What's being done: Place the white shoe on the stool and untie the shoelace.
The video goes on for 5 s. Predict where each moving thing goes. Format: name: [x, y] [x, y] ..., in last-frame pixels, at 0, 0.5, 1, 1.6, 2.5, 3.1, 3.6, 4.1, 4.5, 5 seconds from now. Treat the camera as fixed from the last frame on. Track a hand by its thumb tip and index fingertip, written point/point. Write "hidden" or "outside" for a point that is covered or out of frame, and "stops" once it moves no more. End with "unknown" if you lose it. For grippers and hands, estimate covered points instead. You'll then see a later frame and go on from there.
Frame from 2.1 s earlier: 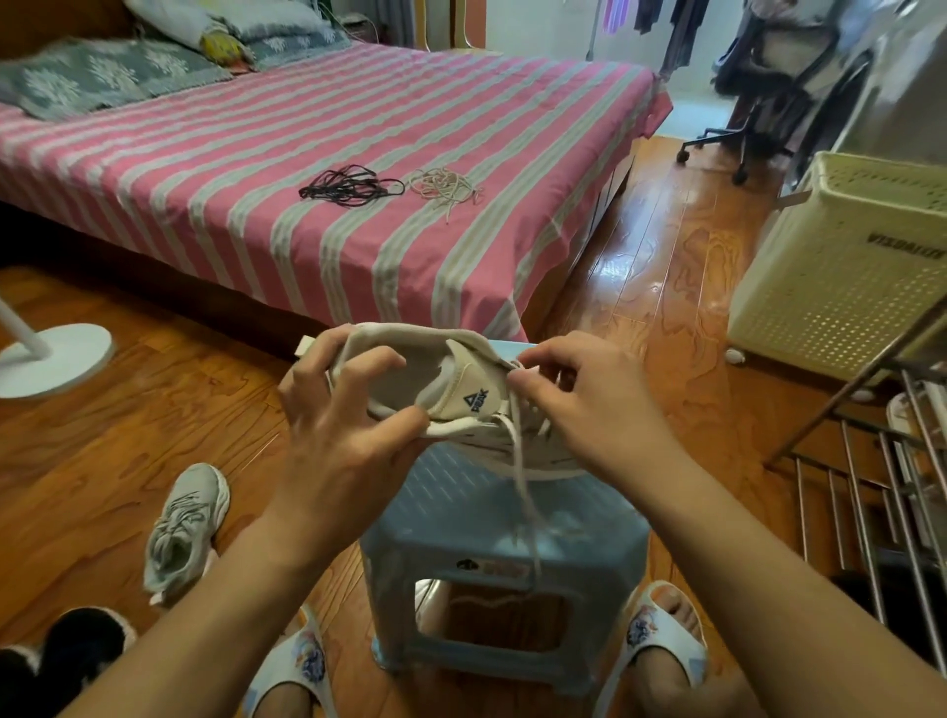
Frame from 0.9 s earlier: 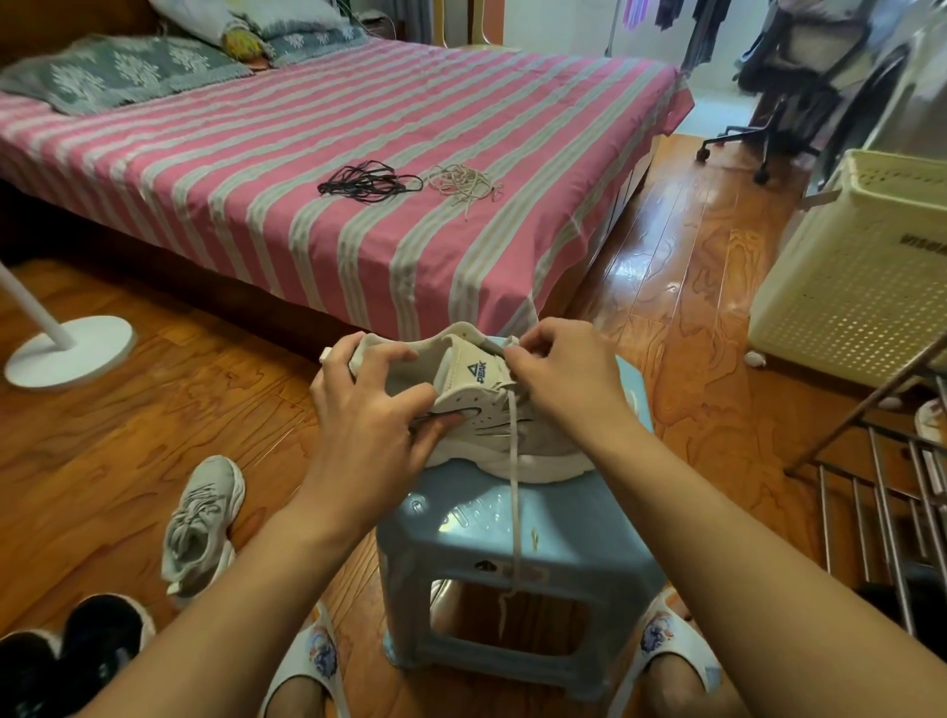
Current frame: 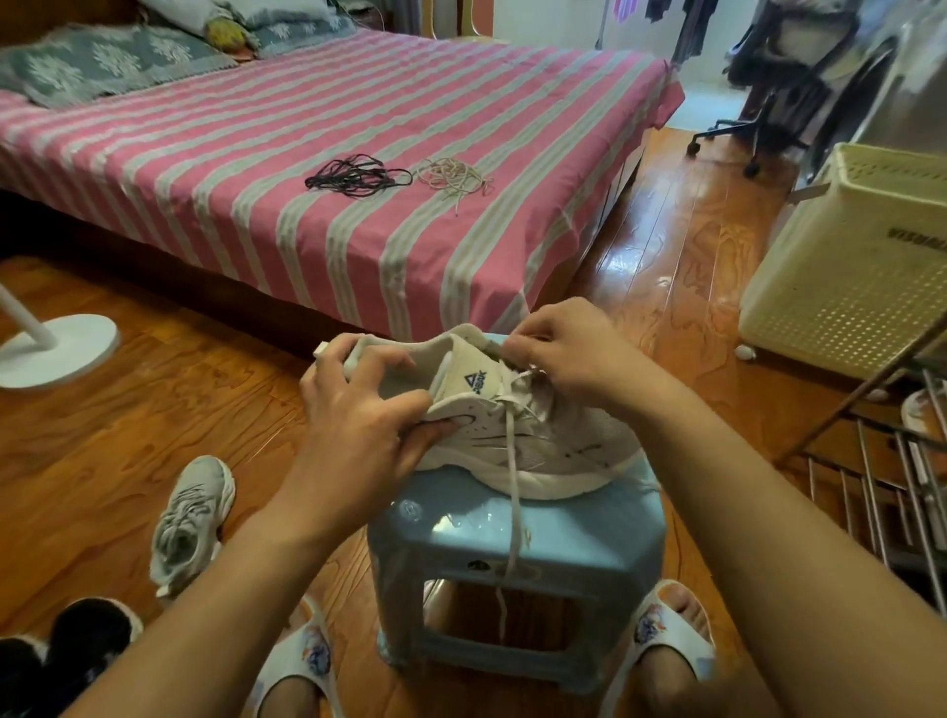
white sneaker: [485, 412] [485, 423] [489, 427] [474, 420] [469, 419] [455, 397] [457, 402] [441, 392] [452, 397] [420, 380]
off-white shoelace: [515, 403] [514, 411] [522, 415] [515, 408] [499, 409] [490, 375] [498, 379] [490, 367] [498, 375] [457, 414]
left hand: [448, 417]/[424, 422] [448, 425]/[427, 426] [449, 423]/[432, 423] [452, 415]/[429, 419] [446, 412]/[422, 419] [441, 419]/[411, 401] [442, 413]/[418, 419] [413, 401]/[397, 408] [428, 416]/[411, 417] [366, 385]/[351, 399]
right hand: [499, 339]/[501, 360] [512, 354]/[497, 361] [514, 363]/[495, 359] [500, 416]/[494, 409] [502, 404]/[512, 399] [498, 394]/[513, 376] [479, 433]/[510, 394] [506, 438]/[524, 394] [496, 403]/[520, 387] [504, 652]/[521, 642]

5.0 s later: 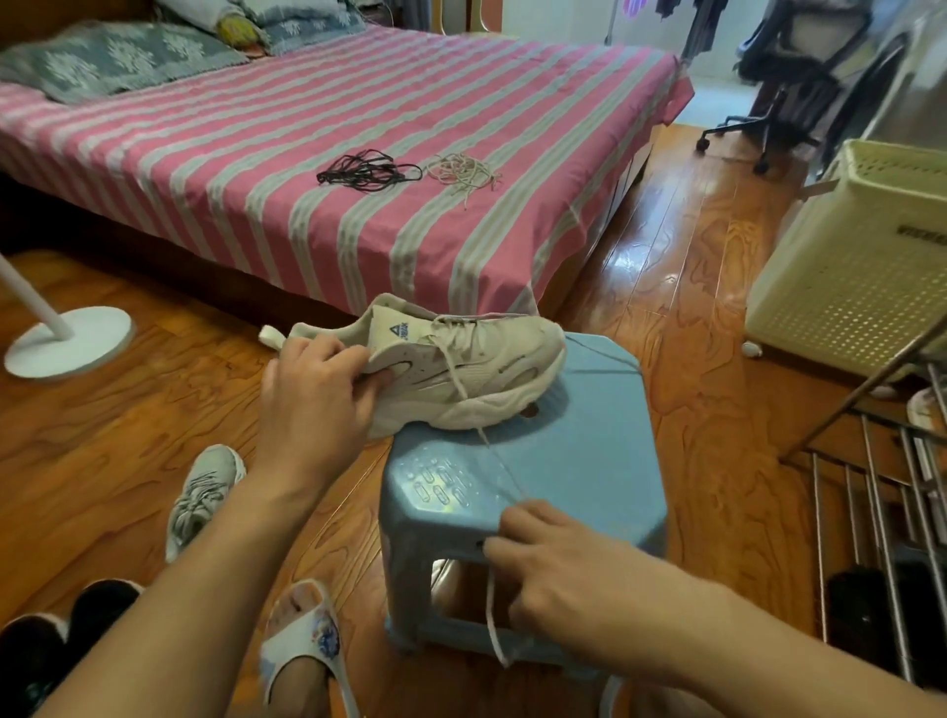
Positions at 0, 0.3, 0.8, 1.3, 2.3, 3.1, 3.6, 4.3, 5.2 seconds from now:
white sneaker: [432, 367] [467, 395] [478, 404] [483, 402] [489, 400] [491, 392] [494, 409] stops
off-white shoelace: [468, 400] [504, 392] [516, 387] [512, 390] [519, 377] [532, 385] [532, 397] [530, 397] [516, 422]
left hand: [380, 371]/[365, 384] [420, 391]/[401, 393] [434, 401]/[415, 407] [436, 398]/[418, 401] [442, 400]/[424, 405] [454, 393]/[433, 401] [439, 406]/[423, 408] stops
right hand: [511, 624]/[528, 616] [542, 367]/[546, 375] [549, 374]/[556, 370] [518, 355]/[549, 382] [607, 358]/[594, 328] [548, 374]/[554, 407] [711, 332]/[710, 336] [603, 320]/[589, 308] [513, 426]/[522, 411]

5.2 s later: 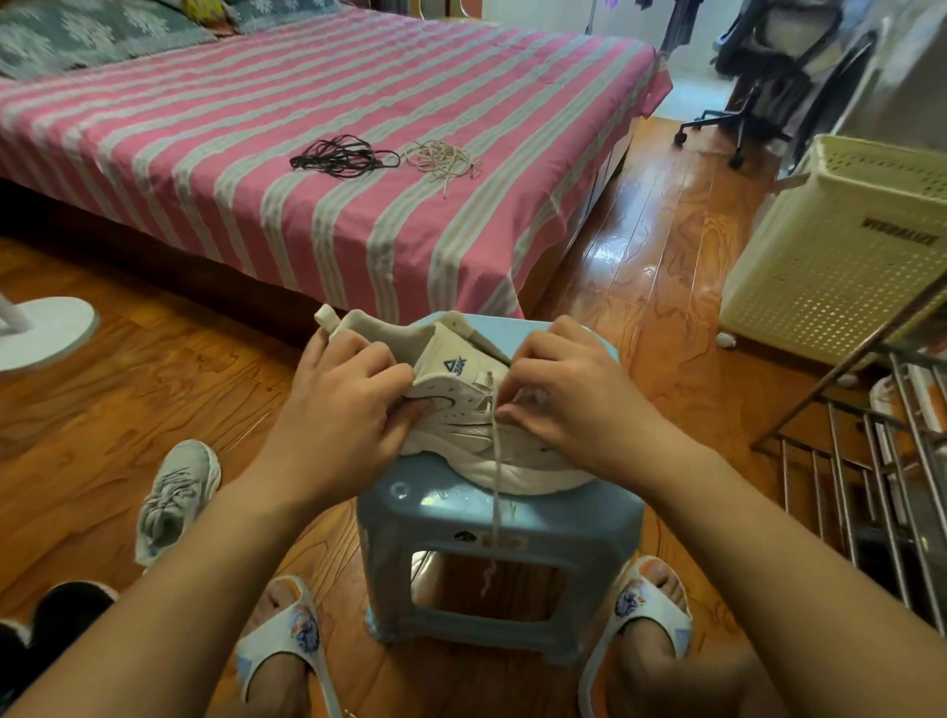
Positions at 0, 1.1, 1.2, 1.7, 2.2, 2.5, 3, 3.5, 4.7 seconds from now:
white sneaker: [468, 403] [465, 402] [465, 401] [458, 399] [454, 385] [443, 381] [448, 402] [453, 403] [458, 405]
off-white shoelace: [496, 412] [491, 418] [492, 419] [500, 410] [496, 359] [532, 408] [518, 476] [519, 428] [523, 420]
left hand: [422, 398]/[400, 403] [435, 398]/[412, 407] [436, 399]/[412, 406] [415, 388]/[393, 400] [413, 400]/[396, 404] [397, 387]/[381, 397] [407, 401]/[390, 406] [406, 403]/[387, 406] [414, 397]/[397, 404]
right hand: [492, 416]/[502, 400] [517, 446]/[494, 403] [521, 450]/[495, 419] [546, 456]/[550, 468] [478, 396]/[498, 409] [484, 669]/[543, 649] [503, 435]/[497, 465] [516, 354]/[511, 362] [518, 359]/[519, 372]

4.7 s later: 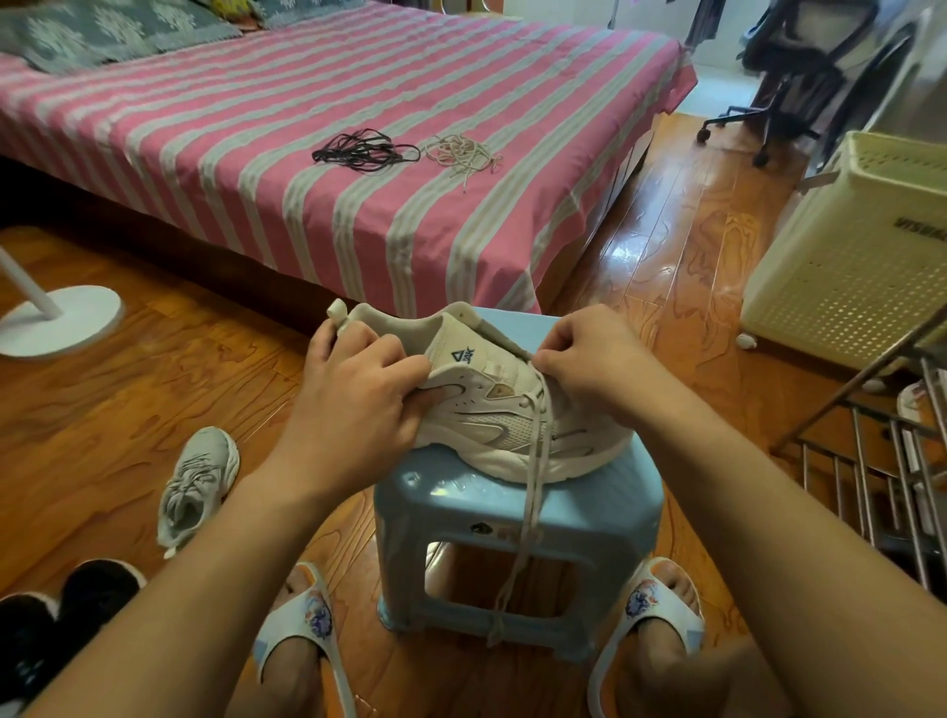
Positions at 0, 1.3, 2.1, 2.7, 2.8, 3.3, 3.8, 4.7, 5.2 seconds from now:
white sneaker: [476, 397] [485, 390] [490, 393] [489, 393] [485, 395] [461, 382] [465, 386] [481, 386] [474, 385]
off-white shoelace: [540, 415] [538, 398] [539, 386] [541, 394] [532, 411] [520, 380] [514, 402] [550, 383] [533, 390]
left hand: [433, 388]/[416, 395] [434, 392]/[420, 393] [436, 390]/[422, 391] [437, 391]/[419, 392] [439, 388]/[419, 395] [408, 378]/[392, 388] [425, 385]/[408, 393] stops
right hand: [536, 353]/[537, 366] [673, 324]/[675, 329] [638, 319]/[611, 299] [581, 351]/[567, 345] [533, 402]/[523, 396] [626, 348]/[622, 345] [531, 386]/[513, 384] [605, 363]/[598, 358] [582, 380]/[591, 384]

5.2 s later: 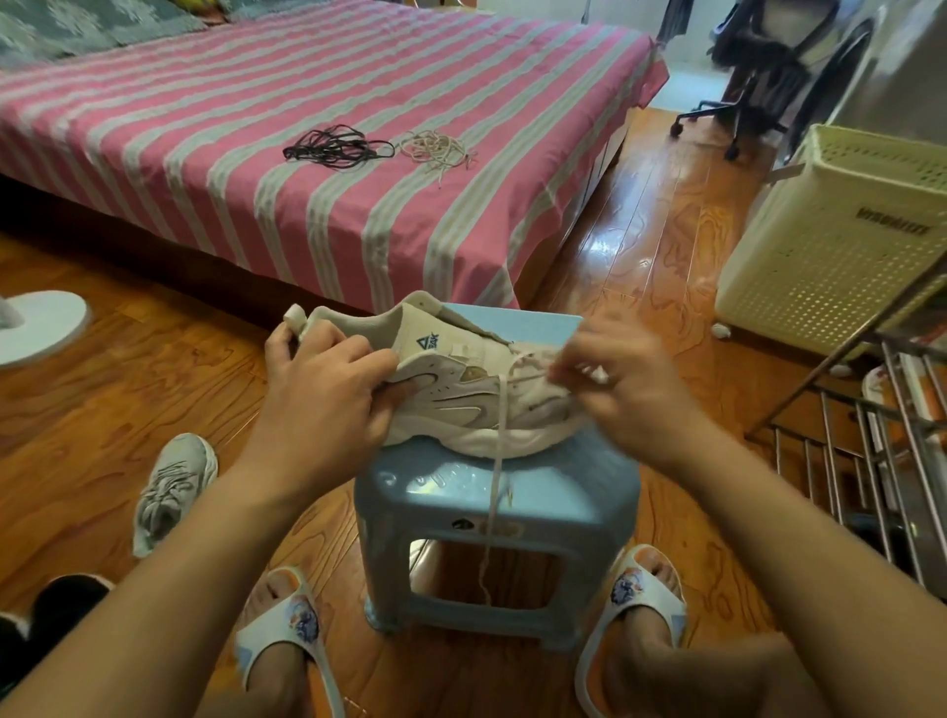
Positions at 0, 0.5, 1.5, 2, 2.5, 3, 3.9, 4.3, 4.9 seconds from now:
white sneaker: [451, 382] [460, 384] [461, 385] [464, 382] [461, 374] [412, 361] [425, 356] [409, 378] [432, 380]
off-white shoelace: [511, 385] [527, 384] [508, 394] [521, 366] [517, 358] [550, 398] [502, 364] [580, 349] [536, 385]
left hand: [403, 381]/[389, 389] [417, 390]/[398, 398] [418, 386]/[402, 395] [424, 389]/[407, 396] [429, 397]/[415, 400] [376, 377]/[362, 383] [375, 383]/[378, 393] [360, 404]/[360, 403] [405, 397]/[391, 365]
right hand: [557, 373]/[566, 377] [535, 390]/[537, 367] [519, 392]/[515, 386] [527, 394]/[531, 383] [496, 394]/[518, 357] [726, 406]/[717, 404] [504, 359]/[514, 375] [714, 325]/[722, 333] [526, 362]/[503, 342]

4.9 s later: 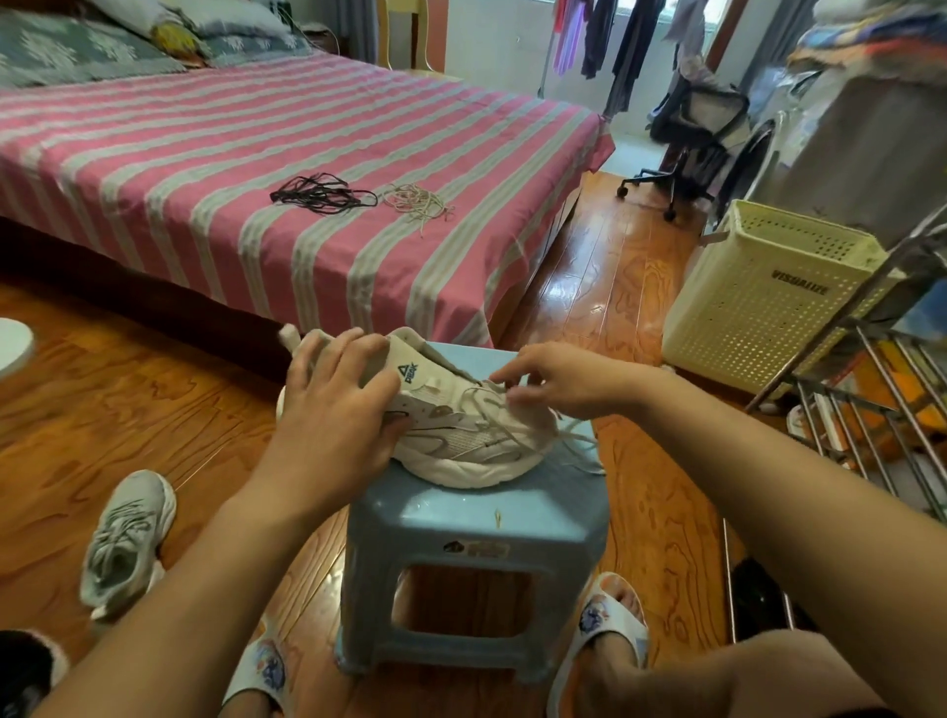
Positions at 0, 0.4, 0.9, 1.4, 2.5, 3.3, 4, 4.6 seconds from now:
white sneaker: [429, 412] [427, 410] [425, 413] [425, 413] [424, 412] [435, 411] [453, 423] [451, 425]
off-white shoelace: [518, 417] [507, 412] [512, 423] [501, 422] [505, 454] [464, 417] [633, 455] [550, 370]
left hand: [404, 427]/[392, 398] [402, 417]/[396, 382] [402, 417]/[398, 387] [401, 416]/[396, 389] [402, 415]/[398, 385] [414, 411]/[410, 387] [428, 422]/[419, 400] [417, 449]/[421, 422]
right hand: [510, 397]/[489, 378] [506, 452]/[497, 390] [536, 414]/[511, 411] [492, 405]/[507, 410] [487, 420]/[508, 417] [520, 411]/[519, 406] [702, 486]/[691, 484] [571, 356]/[563, 359]

